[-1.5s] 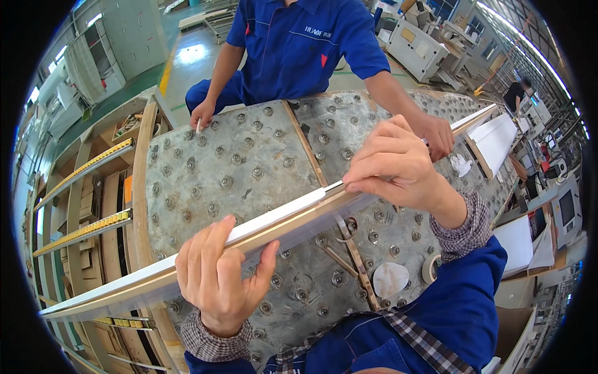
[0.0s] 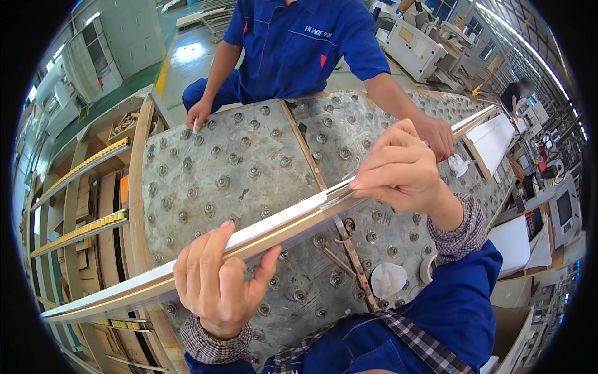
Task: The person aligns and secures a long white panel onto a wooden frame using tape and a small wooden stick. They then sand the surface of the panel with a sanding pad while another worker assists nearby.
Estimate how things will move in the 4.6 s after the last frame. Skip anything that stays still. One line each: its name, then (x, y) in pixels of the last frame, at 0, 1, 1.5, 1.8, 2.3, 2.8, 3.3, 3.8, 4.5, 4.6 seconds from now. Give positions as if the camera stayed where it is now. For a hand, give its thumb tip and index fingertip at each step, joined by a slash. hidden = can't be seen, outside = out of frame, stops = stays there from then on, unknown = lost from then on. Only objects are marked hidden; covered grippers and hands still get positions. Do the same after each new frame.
long white wooden panel: (304, 222) (305, 220) (303, 221) (304, 220) (303, 219) (310, 217) (347, 208) (335, 208) stops
small metal blade: (339, 189) (333, 190) (338, 188) (337, 187) (338, 186) (339, 188) (353, 258) (325, 276) stops
left hand: (266, 247)/(238, 272) (264, 246)/(238, 270) (264, 246)/(237, 270) (265, 247)/(238, 271) (270, 246)/(237, 269) (265, 248)/(236, 272) (287, 214)/(271, 206) (276, 214)/(270, 215) (281, 234)/(280, 248) (277, 237)/(275, 255)
right hand: (357, 192)/(359, 182) (348, 196)/(349, 189) (356, 192)/(357, 182) (354, 191)/(355, 181) (359, 189)/(358, 181) (358, 194)/(360, 186) (356, 261)/(362, 255) (330, 279)/(331, 276) (333, 275)/(333, 272) (333, 275)/(333, 272)

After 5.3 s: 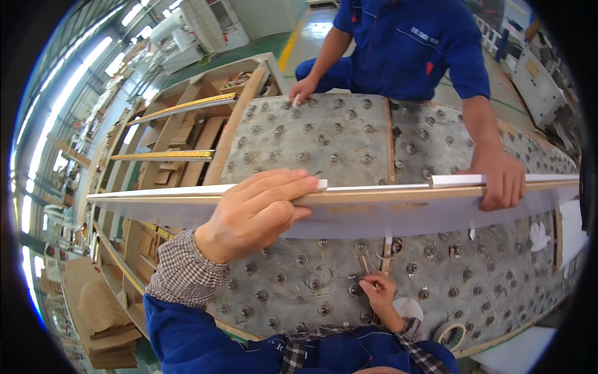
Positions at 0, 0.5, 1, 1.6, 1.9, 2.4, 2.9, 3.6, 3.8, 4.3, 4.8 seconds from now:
long white wooden panel: (364, 215) (381, 232) (371, 244) (371, 242) (366, 231) (365, 230) (365, 229) (364, 231) (376, 224) (391, 229) (388, 227)
small metal blade: (355, 278) (348, 288) (351, 305) stops
small wooden stick: (365, 266) (365, 266) (365, 266) (371, 266) (398, 182) (372, 186) (372, 189) (370, 191) (365, 190) (375, 188) (373, 183)
left hand: (305, 215)/(282, 212) (301, 190)/(293, 188) (312, 190)/(331, 177) (316, 201)/(300, 175) (332, 213)/(318, 181) (336, 221)/(335, 178) (337, 221)/(334, 182) (335, 220)/(334, 181) (334, 217)/(334, 183) (330, 215)/(329, 180) (318, 214)/(319, 183)
right hand: (360, 283)/(362, 280) (348, 294)/(351, 285) (374, 325)/(377, 320) (378, 275)/(376, 268) (427, 198)/(414, 178) (404, 192)/(387, 179) (405, 193)/(389, 180) (396, 194)/(391, 182) (391, 195)/(390, 182) (416, 197)/(412, 183) (413, 191)/(409, 178)

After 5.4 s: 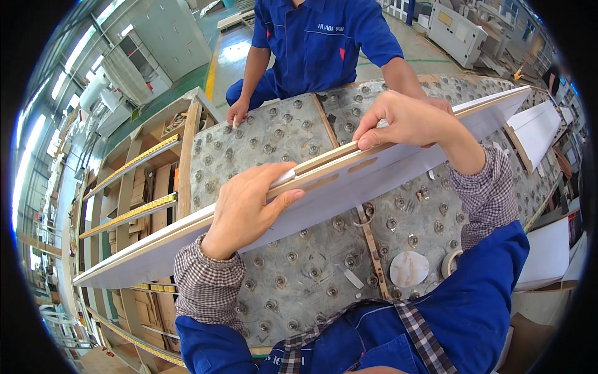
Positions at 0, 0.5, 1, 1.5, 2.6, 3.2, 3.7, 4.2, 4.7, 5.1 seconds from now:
long white wooden panel: (348, 189) (344, 188) (344, 191) (339, 190) (347, 209) (352, 238) (348, 247) (355, 255) (348, 253) (348, 253)
small wooden stick: (327, 158) (339, 149) (337, 154) (384, 148) (462, 199) (454, 253) (451, 264) (457, 290) (369, 317) (383, 315)
left hand: (301, 194)/(289, 168) (308, 167)/(300, 167) (310, 169)/(301, 170) (270, 181)/(254, 159) (232, 294)/(244, 266) (278, 325)/(280, 317) (293, 325)/(293, 323) (294, 325)/(294, 325) (295, 318)/(293, 321) (296, 317)/(295, 321)
right hand: (361, 147)/(358, 141) (363, 131)/(358, 131) (372, 146)/(365, 142) (433, 155)/(425, 144) (471, 159)/(462, 173) (465, 220)/(457, 224) (453, 236)/(448, 241) (460, 257)/(457, 251) (358, 315)/(355, 309) (360, 310)/(356, 310)

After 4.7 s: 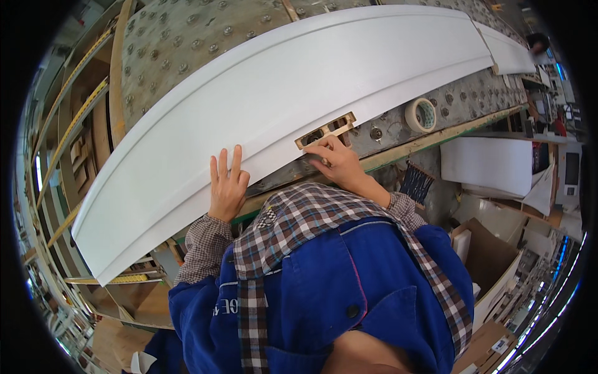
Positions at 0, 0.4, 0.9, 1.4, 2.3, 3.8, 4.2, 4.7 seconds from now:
small wooden stick: (327, 161) (344, 159) (364, 156) (344, 146) (323, 138) (320, 138) stops
left hand: (240, 175)/(238, 179) (241, 173)/(241, 177) (287, 165)/(289, 155) (327, 168)/(328, 169) (303, 160)/(297, 144) (301, 153)/(298, 147) stops
right hand: (314, 160)/(309, 151) (315, 153)/(310, 152) (343, 159)/(351, 151) (361, 136)/(357, 125) (333, 128)/(329, 135) (335, 124)/(333, 134) stops

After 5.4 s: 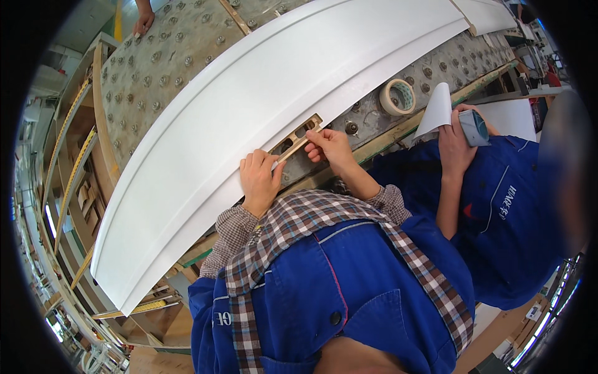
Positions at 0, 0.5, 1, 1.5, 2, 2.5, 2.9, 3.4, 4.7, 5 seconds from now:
small wooden stick: (295, 147) (293, 148) (295, 147) (294, 148) (297, 142) (302, 153) (300, 159) (293, 147) (284, 131) (284, 129)
left hand: (283, 163)/(276, 158) (283, 163)/(277, 157) (283, 163)/(278, 158) (282, 163)/(277, 158) (280, 160)/(277, 157) (272, 168)/(267, 159) (277, 172)/(274, 164) (278, 158)/(272, 152) (275, 147)/(275, 147) (275, 145)/(270, 142)
right hand: (309, 131)/(309, 141) (308, 130)/(310, 140) (309, 132)/(309, 139) (307, 132)/(310, 141) (302, 133)/(304, 146) (310, 157)/(300, 145) (304, 161)/(297, 154) (327, 139)/(326, 125) (347, 117)/(349, 114) (345, 111)/(342, 114)

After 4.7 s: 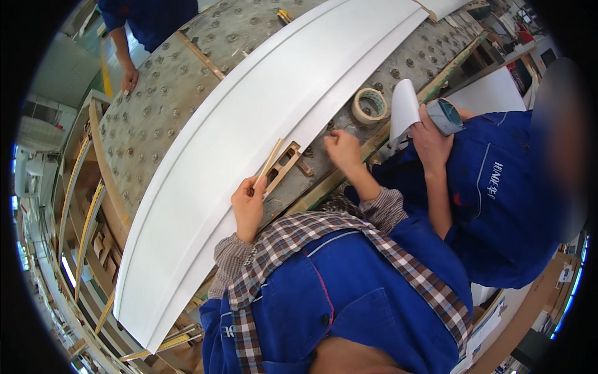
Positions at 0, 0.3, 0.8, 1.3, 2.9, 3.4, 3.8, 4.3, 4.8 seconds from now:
small wooden stick: (269, 163) (269, 160) (277, 165) (272, 159) (271, 136) (262, 152) (266, 147) (263, 156) (271, 135)
round sanding disc, white and blue-grey: hidden hidden hidden (334, 135) (301, 106) (279, 132) (286, 119) (282, 133) (299, 97)
left hand: (263, 179)/(264, 179) (263, 177)/(259, 174) (267, 179)/(263, 175) (263, 172)/(256, 167) (264, 155)/(260, 151) stops
right hand: (327, 137)/(329, 133) (325, 131)/(323, 135) (324, 130)/(324, 138) (352, 138)/(351, 146) (299, 125)/(286, 109) (285, 148)/(267, 137) (290, 134)/(275, 125) (291, 141)/(273, 131) (300, 115)/(283, 103)

